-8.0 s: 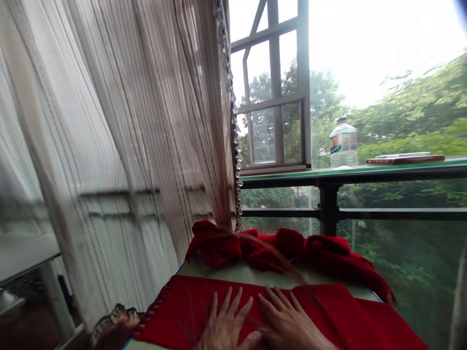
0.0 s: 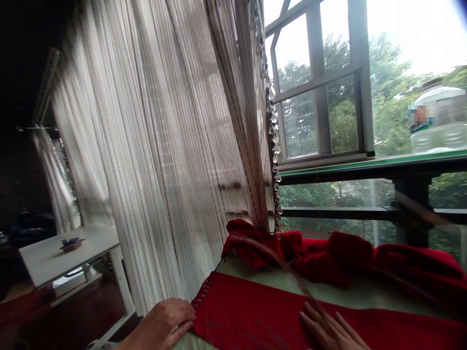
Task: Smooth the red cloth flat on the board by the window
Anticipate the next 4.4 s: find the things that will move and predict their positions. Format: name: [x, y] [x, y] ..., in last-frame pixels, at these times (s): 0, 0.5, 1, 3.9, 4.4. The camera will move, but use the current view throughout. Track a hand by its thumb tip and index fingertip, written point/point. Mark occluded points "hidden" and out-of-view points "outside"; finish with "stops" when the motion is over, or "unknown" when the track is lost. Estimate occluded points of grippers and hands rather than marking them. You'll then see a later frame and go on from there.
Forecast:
flat red fringed cloth: [292, 319] [290, 322] [292, 323] [293, 329] [295, 330]
left hand: [191, 322]/[197, 324] [188, 315]/[198, 319] [192, 312]/[200, 315] [206, 335]/[211, 337] [213, 338]/[222, 344]

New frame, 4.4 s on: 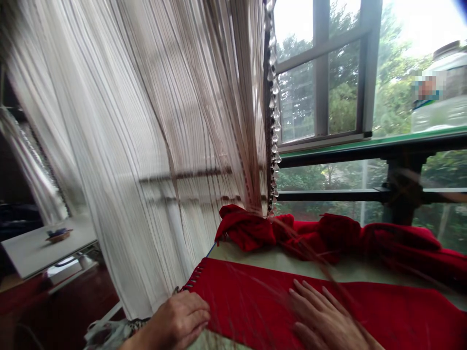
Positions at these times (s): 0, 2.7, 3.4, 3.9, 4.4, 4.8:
flat red fringed cloth: [283, 306] [282, 309] [280, 306] [266, 309] [260, 296] [260, 296]
left hand: [204, 319]/[213, 323] [206, 334]/[208, 334] [241, 299]/[245, 274] [233, 270]/[242, 258] [224, 277]/[237, 268] [220, 299]/[229, 263]
right hand: [302, 325]/[286, 296] [304, 321]/[286, 296] [297, 325]/[282, 297] [277, 303]/[267, 276] [244, 285]/[234, 268] [237, 294]/[236, 266]

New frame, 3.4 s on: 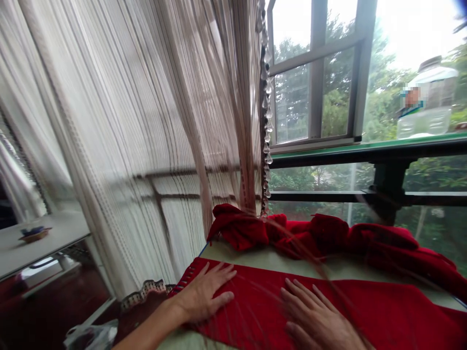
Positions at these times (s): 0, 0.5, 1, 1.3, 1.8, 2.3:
flat red fringed cloth: [271, 306] [257, 309] [252, 297] stops
left hand: [232, 300]/[237, 274] [225, 271]/[235, 259] [216, 278]/[229, 268] [211, 301]/[221, 263] [215, 291]/[225, 267] [208, 309]/[222, 277]
right hand: [288, 324]/[274, 296] [268, 303]/[259, 276] [236, 285]/[227, 268] [229, 295]/[228, 266] [225, 310]/[221, 274] [223, 312]/[225, 273]

